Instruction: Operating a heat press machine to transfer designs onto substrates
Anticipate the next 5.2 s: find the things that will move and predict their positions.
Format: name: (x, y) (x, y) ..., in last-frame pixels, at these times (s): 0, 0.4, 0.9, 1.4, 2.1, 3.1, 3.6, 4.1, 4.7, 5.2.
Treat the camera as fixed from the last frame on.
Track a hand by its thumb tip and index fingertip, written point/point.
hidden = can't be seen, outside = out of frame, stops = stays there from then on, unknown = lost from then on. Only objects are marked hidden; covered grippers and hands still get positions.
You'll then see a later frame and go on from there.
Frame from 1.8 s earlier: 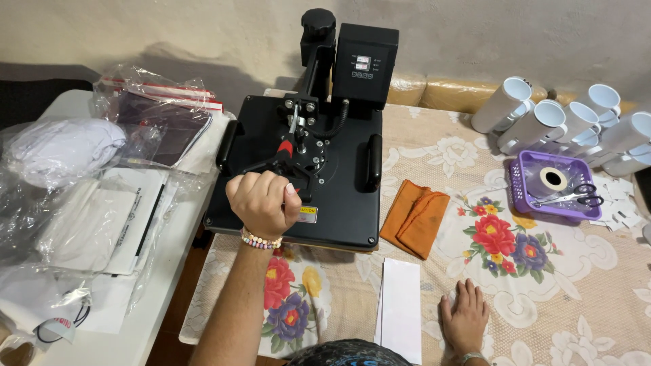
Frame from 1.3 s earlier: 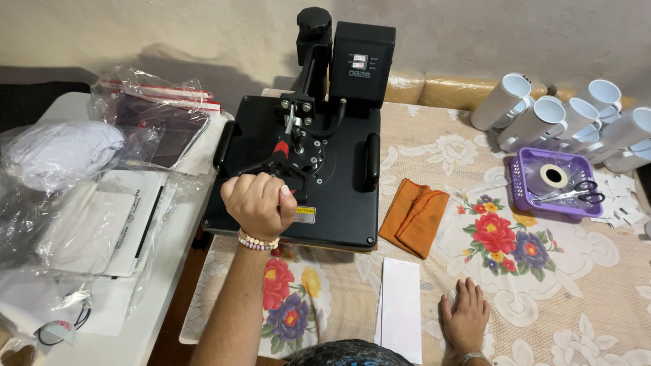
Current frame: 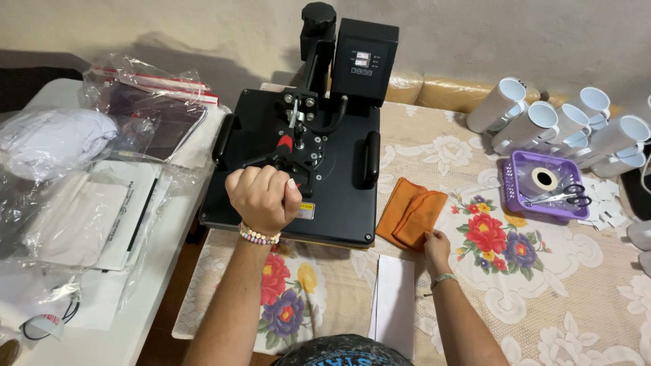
orange cloth: (411, 215) (429, 221) (431, 204) (391, 160) (367, 155) (353, 159) (353, 158) (353, 158) (409, 198) (411, 199)
right hand: (426, 230)/(429, 230) (451, 221)/(437, 214) (453, 217)/(431, 204) (407, 164)/(399, 166) (381, 152)/(377, 136) (358, 146)/(381, 150) (363, 148)/(379, 152) (367, 144)/(378, 153) (421, 189)/(433, 184) (440, 182)/(434, 189)

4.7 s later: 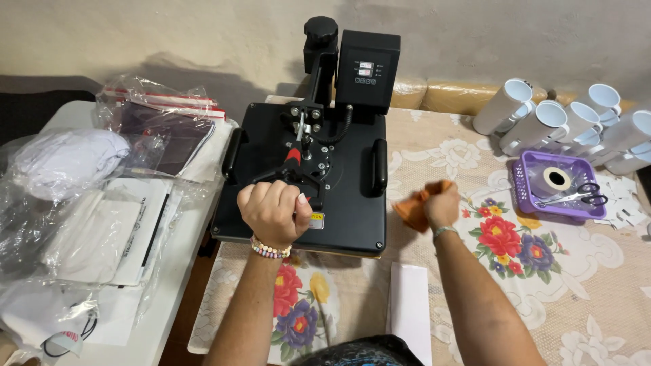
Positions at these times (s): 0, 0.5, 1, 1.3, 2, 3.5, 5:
orange cloth: (417, 206) (420, 210) (391, 210) (377, 209) (362, 206) (333, 225) (443, 230)
right hand: (429, 195)/(440, 188) (448, 188)/(442, 195) (407, 188)/(403, 185) (387, 204)/(394, 184) (335, 225)/(351, 199) (288, 248)/(290, 230) (373, 163)/(382, 140)

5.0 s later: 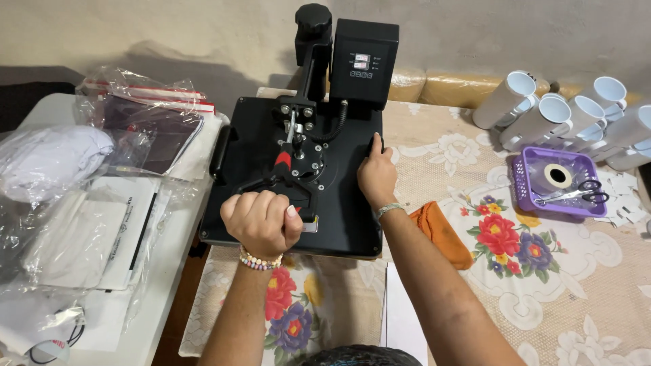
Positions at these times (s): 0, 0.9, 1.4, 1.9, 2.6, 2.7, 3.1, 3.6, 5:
left hand: (290, 211)/(284, 210) (290, 209)/(285, 209) (291, 210)/(285, 210) (291, 214)/(283, 215) (292, 225)/(284, 217) (293, 224)/(285, 215) (292, 222)/(284, 214) stops
right hand: (369, 160)/(379, 135) (365, 154)/(375, 154) stops

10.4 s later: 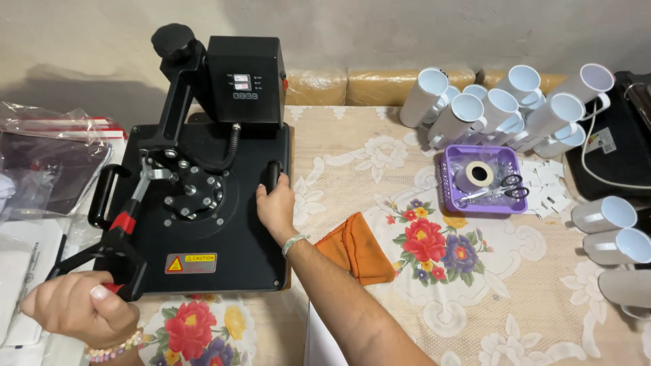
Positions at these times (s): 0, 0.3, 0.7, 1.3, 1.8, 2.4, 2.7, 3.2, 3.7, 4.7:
left hand: (89, 290)/(111, 287) (89, 289)/(111, 286) (83, 300)/(100, 279) (92, 315)/(98, 283) (96, 306)/(108, 272) (104, 301)/(109, 274) (105, 304)/(111, 278) (104, 306)/(110, 278) (105, 306)/(110, 276) (106, 312)/(111, 279)

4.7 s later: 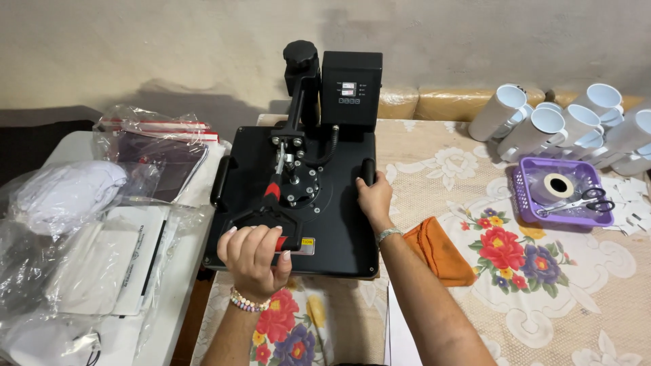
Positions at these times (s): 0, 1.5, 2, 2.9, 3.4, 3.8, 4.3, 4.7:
left hand: (284, 253)/(279, 230) (289, 253)/(283, 227) (289, 254)/(283, 228) (289, 255)/(284, 229) (293, 256)/(284, 228) (300, 254)/(283, 226) (295, 245)/(277, 221) (264, 251)/(264, 231)
right hand: (359, 178)/(368, 175) (361, 177)/(372, 172) (361, 177)/(372, 173) (361, 178)/(372, 172) (362, 175)/(374, 172) (361, 173)/(373, 170) (363, 169)/(380, 160) (310, 235)/(293, 194)

